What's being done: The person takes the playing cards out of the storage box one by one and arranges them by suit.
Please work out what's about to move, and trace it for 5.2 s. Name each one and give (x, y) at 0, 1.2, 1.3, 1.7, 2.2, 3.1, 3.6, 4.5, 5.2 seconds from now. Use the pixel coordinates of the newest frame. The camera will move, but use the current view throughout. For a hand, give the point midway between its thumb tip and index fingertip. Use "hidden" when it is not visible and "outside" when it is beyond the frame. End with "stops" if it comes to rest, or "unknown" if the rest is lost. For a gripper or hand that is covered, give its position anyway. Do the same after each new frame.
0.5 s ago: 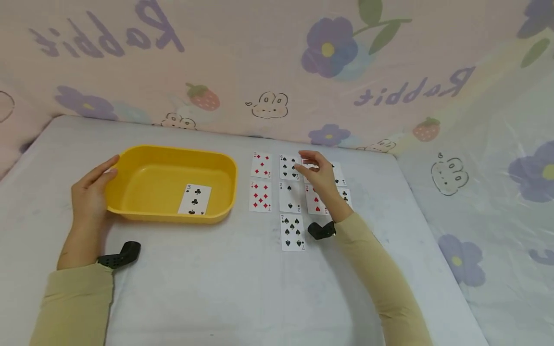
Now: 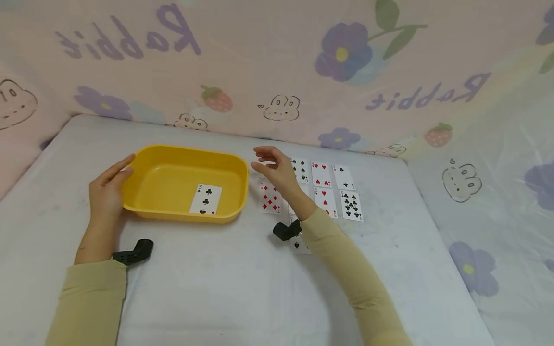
three of clubs playing card: (206, 200) (204, 200) (203, 201) (204, 201) (201, 199) (211, 181) (252, 180) (318, 202) (343, 220)
right hand: (255, 157) (200, 196) (199, 197) (201, 198) (196, 192) (214, 168) (258, 169) (322, 193) (355, 213)

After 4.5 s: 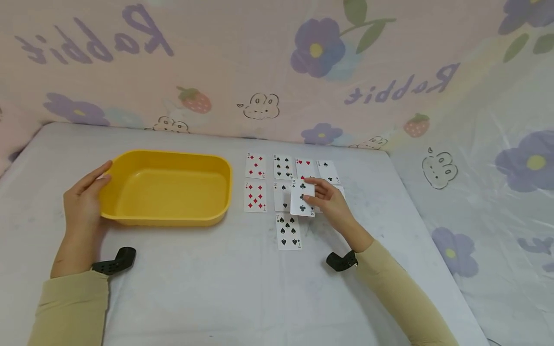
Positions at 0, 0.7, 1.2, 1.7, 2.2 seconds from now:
three of clubs playing card: (302, 198) (328, 215) (342, 230) (347, 231) (347, 231)
right hand: (306, 190) (339, 207) (351, 222) (352, 222) unknown

